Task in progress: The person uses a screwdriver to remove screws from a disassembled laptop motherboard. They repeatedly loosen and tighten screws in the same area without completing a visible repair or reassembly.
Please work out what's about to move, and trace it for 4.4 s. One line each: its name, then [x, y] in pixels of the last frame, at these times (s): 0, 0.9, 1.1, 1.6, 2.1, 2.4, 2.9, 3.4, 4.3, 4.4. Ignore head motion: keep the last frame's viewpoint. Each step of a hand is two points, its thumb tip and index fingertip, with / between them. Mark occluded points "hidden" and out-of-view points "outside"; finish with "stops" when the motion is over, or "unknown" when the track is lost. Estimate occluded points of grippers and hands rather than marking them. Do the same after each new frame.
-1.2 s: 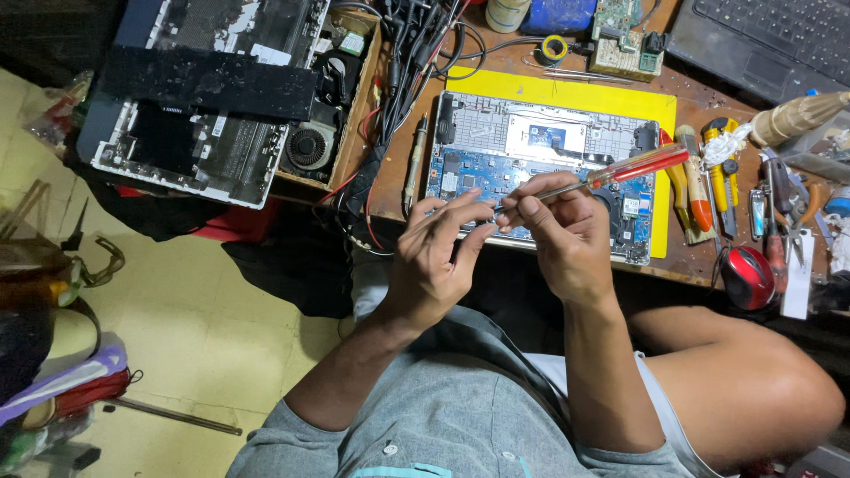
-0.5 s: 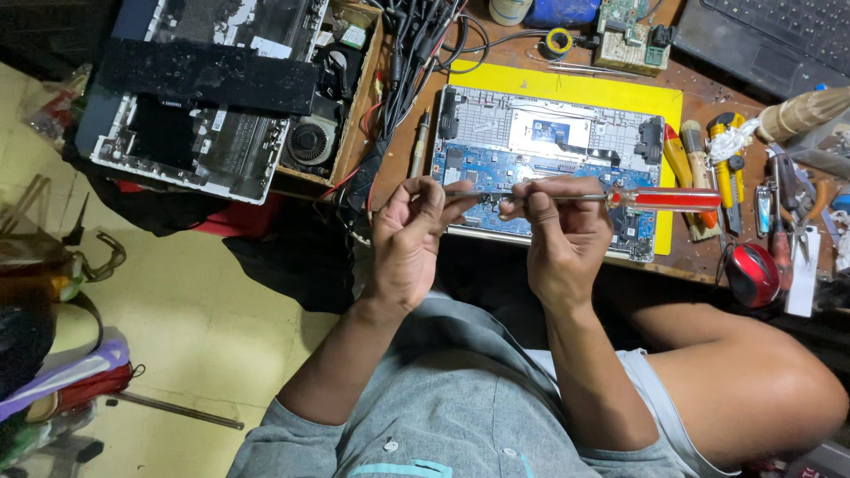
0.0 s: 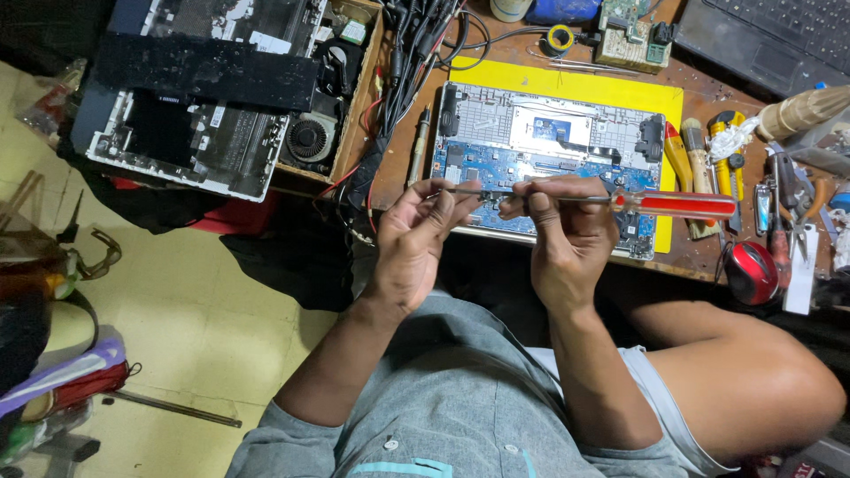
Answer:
red-handled screwdriver: [611, 200] [489, 182] [480, 182] [473, 182] [468, 182] [474, 185] [458, 178] [469, 170] [470, 178] [465, 175]
left hand: [450, 194]/[449, 184] [461, 219]/[460, 187] [470, 218]/[467, 188] [431, 223]/[472, 216] [432, 212]/[464, 204] [470, 198]/[464, 193] [472, 199]/[465, 193] [464, 197]/[464, 192] [453, 194]/[461, 207] [446, 200]/[464, 199]
right hand: [538, 191]/[539, 187] [471, 204]/[466, 203] [457, 203]/[466, 199] [461, 178]/[455, 144] [460, 195]/[441, 128] [433, 183]/[485, 182] [428, 194]/[467, 172] [441, 184]/[482, 170] [454, 186]/[443, 166] [444, 185]/[432, 163]

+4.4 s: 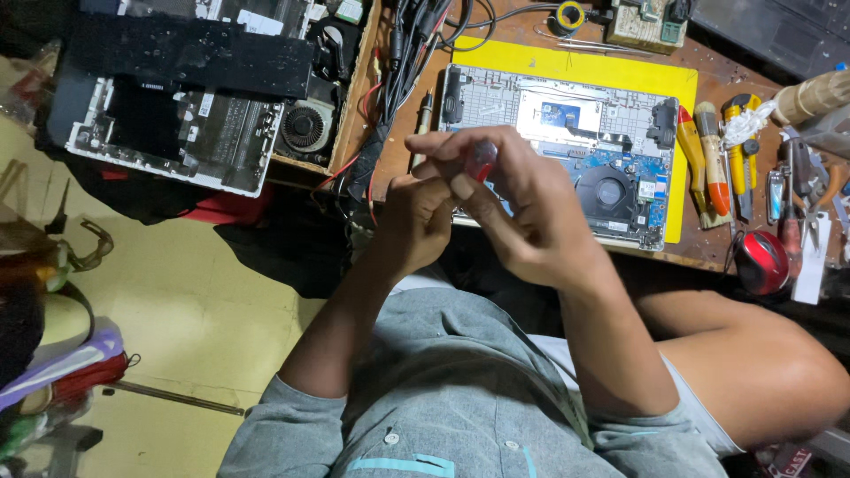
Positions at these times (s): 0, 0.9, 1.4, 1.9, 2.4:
red-handled screwdriver: [475, 167] [631, 166] [611, 166] [606, 169] [616, 174]
left hand: [453, 192]/[472, 191] [503, 206]/[507, 201] [493, 200]/[502, 195] [500, 207]/[508, 197] [504, 208]/[509, 197]
right hand: [457, 180]/[444, 157] [577, 167]/[566, 157] [557, 168]/[544, 168] [552, 170]/[540, 170] [548, 174]/[538, 177]

